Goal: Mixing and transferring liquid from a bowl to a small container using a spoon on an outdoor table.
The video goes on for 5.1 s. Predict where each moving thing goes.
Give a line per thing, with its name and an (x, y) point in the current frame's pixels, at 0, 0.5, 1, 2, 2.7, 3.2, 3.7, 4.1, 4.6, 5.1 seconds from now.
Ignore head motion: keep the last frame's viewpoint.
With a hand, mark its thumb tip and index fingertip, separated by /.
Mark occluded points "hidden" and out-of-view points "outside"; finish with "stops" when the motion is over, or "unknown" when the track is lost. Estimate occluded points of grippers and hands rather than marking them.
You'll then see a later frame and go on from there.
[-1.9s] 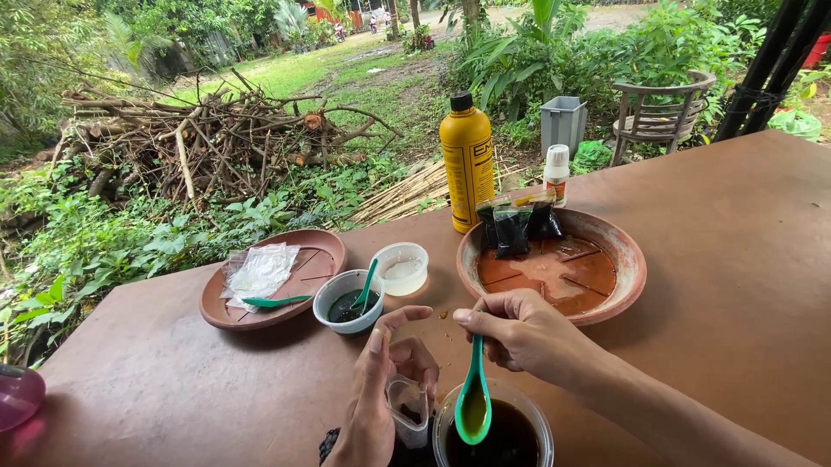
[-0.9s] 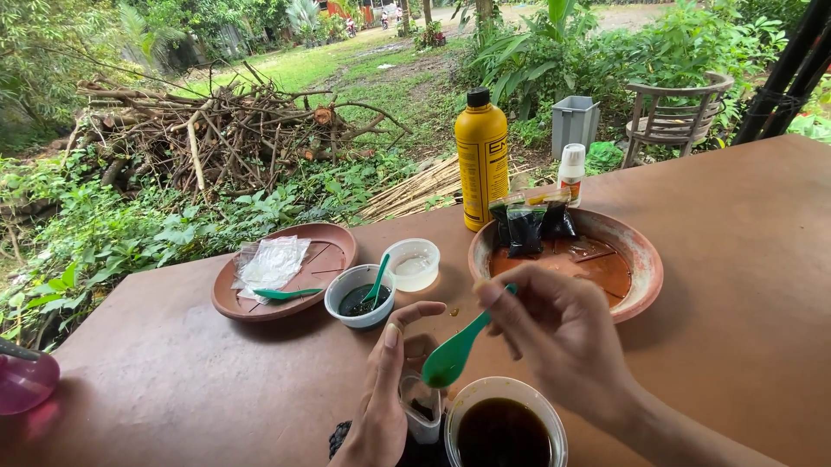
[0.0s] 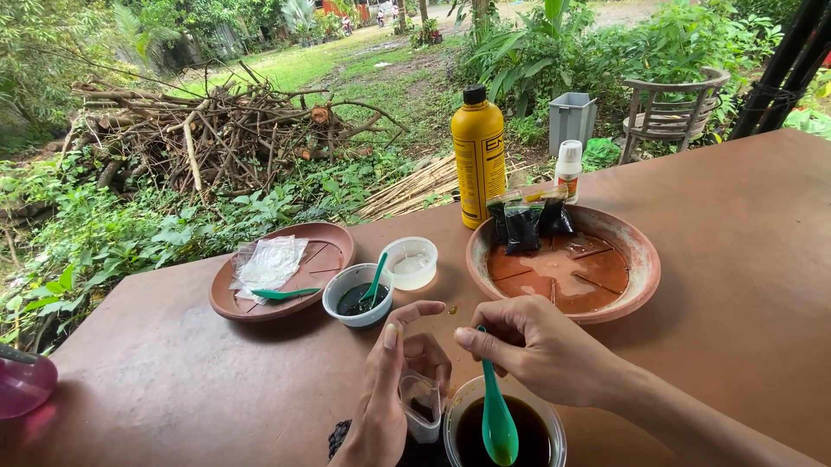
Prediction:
green plastic spoon: (496, 410) (497, 405) (488, 384) (460, 342) (499, 413) (495, 407) (486, 372) (459, 352) (449, 348) (474, 357)
right hand: (455, 337)/(484, 367) (458, 331)/(491, 359) (468, 301)/(492, 329) (490, 276)/(488, 301) (455, 340)/(496, 367) (457, 334)/(488, 363) (475, 290)/(493, 323) (475, 270)/(486, 310) (476, 307)/(475, 313) (498, 306)/(503, 329)

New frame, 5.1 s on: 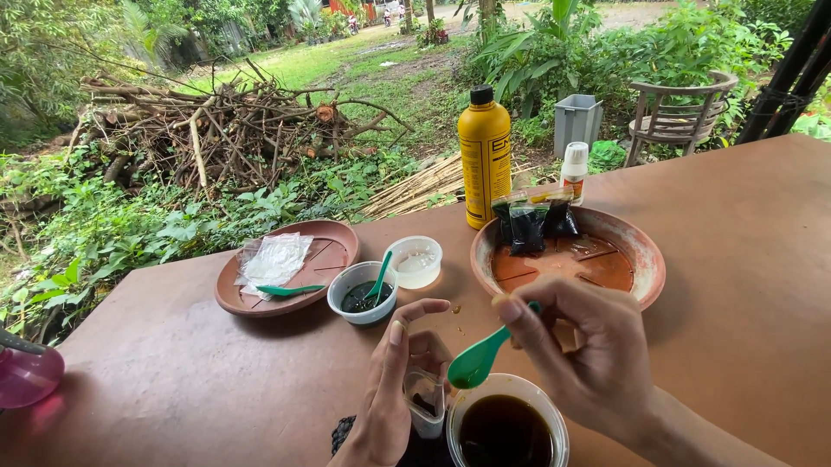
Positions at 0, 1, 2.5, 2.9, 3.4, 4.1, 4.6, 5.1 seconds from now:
green plastic spoon: (480, 357) (506, 409) (460, 353) (428, 382) (502, 343) (496, 393) stops
left hand: (396, 325)/(450, 309) (397, 323)/(450, 307) (397, 324)/(451, 307) (397, 324)/(449, 307) (396, 325)/(448, 307) (398, 324)/(450, 308) (398, 324)/(450, 308) (400, 324)/(440, 285)
right hand: (505, 306)/(509, 329) (466, 329)/(500, 360) (477, 275)/(495, 312) (440, 372)/(453, 363) (516, 257)/(528, 299) (475, 308)/(490, 344) (473, 310)/(492, 351) (477, 304)/(494, 346)

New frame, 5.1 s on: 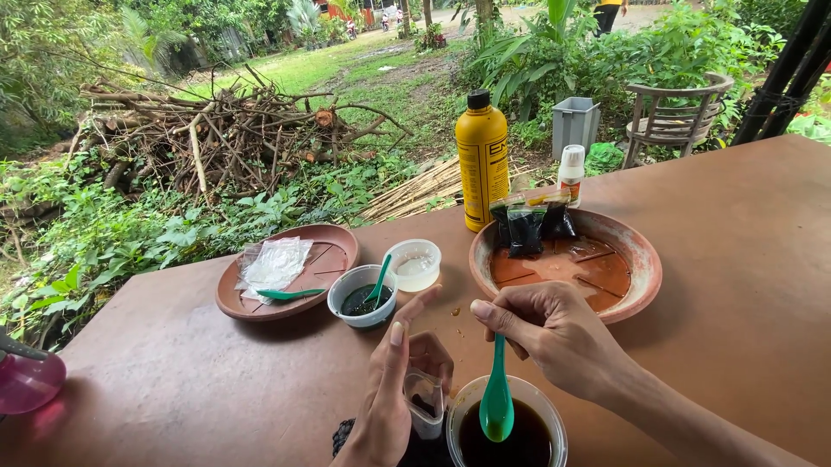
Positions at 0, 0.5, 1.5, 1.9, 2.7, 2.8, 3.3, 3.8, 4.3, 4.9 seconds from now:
green plastic spoon: (496, 393) (489, 391) (493, 407) (493, 404) (486, 364) (479, 358) (444, 355) (449, 364) (502, 378) (503, 413)
left hand: (399, 326)/(439, 287) (411, 328)/(455, 308) (408, 326)/(457, 318) (402, 324)/(454, 315) stops
right hand: (475, 306)/(492, 348) (473, 308)/(486, 346) (459, 328)/(484, 365) (465, 316)/(487, 352) (490, 277)/(503, 315) (491, 273)/(501, 310) (472, 284)/(476, 324) (481, 319)/(480, 339) (490, 290)/(497, 327) (460, 336)/(488, 369)

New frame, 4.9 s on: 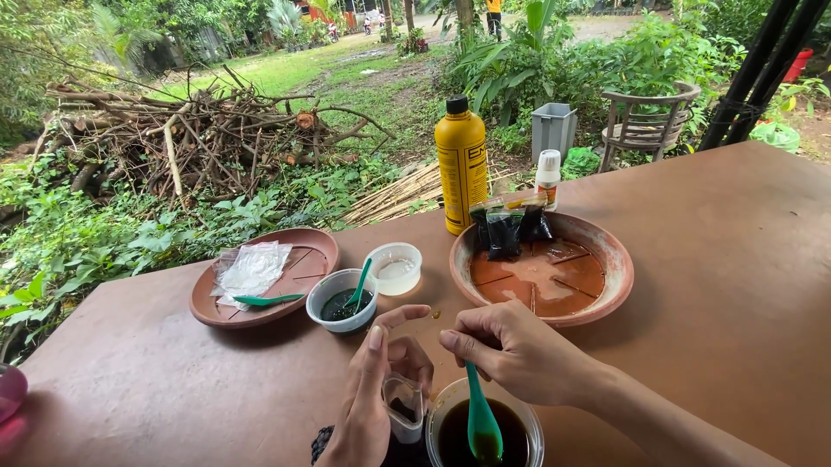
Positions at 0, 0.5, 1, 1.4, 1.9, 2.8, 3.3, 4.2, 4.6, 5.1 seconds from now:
green plastic spoon: (480, 415) (478, 400) (464, 368) (436, 356) (409, 380) (469, 393) (469, 400) stops
right hand: (439, 340)/(467, 372) (450, 313)/(474, 347) (465, 284)/(476, 321) (455, 277)/(467, 318) (431, 364)/(439, 362) (453, 305)/(473, 341) (447, 316)/(470, 353) (444, 320)/(471, 356) (442, 321)/(470, 356) (437, 330)/(462, 362)

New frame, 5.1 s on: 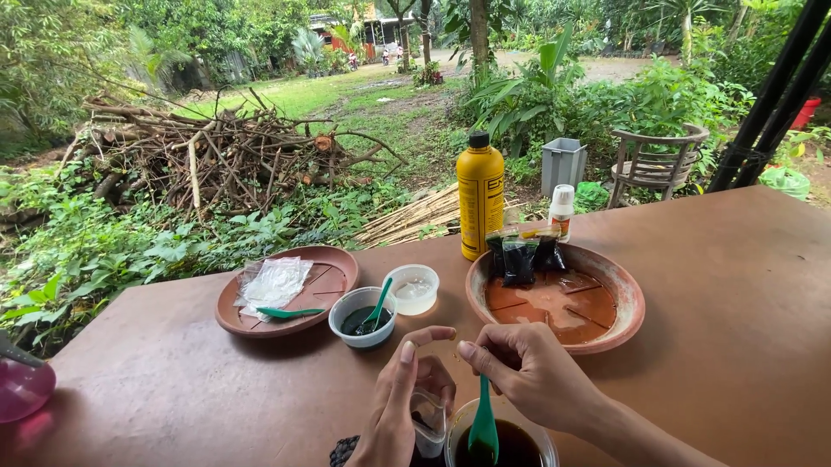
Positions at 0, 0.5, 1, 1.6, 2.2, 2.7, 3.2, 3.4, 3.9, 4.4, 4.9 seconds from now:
green plastic spoon: (483, 422) (484, 424) (486, 421) (485, 417) (484, 416) (486, 412) (486, 418) (484, 422) (484, 429) (479, 384) (438, 397)
right hand: (457, 350)/(480, 382) (458, 357)/(477, 385) (457, 352)/(484, 383) (463, 346)/(475, 374) (464, 345)/(473, 372) (468, 346)/(478, 372) (466, 342)/(479, 373) (463, 346)/(479, 378) (459, 349)/(476, 383) (489, 305)/(494, 341) (464, 377)/(466, 382)

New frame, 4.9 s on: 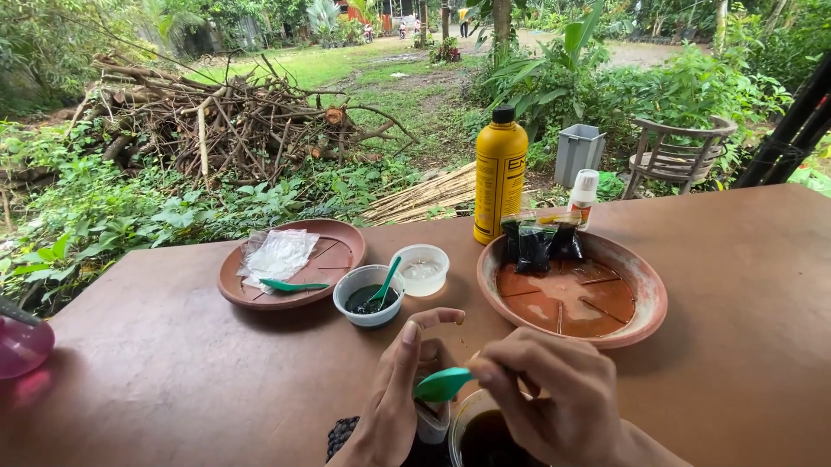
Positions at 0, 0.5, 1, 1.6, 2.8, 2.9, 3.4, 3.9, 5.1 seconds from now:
green plastic spoon: (445, 383) (499, 420) (498, 426) (496, 417) (443, 380) (462, 367) (506, 422) (504, 426) (478, 368)
right hand: (475, 364)/(477, 369) (480, 327)/(494, 364) (468, 341)/(492, 380) (471, 332)/(492, 368) (477, 354)/(478, 357) (507, 319)/(498, 335) (482, 334)/(501, 370) (473, 342)/(499, 380) (498, 289)/(502, 325)

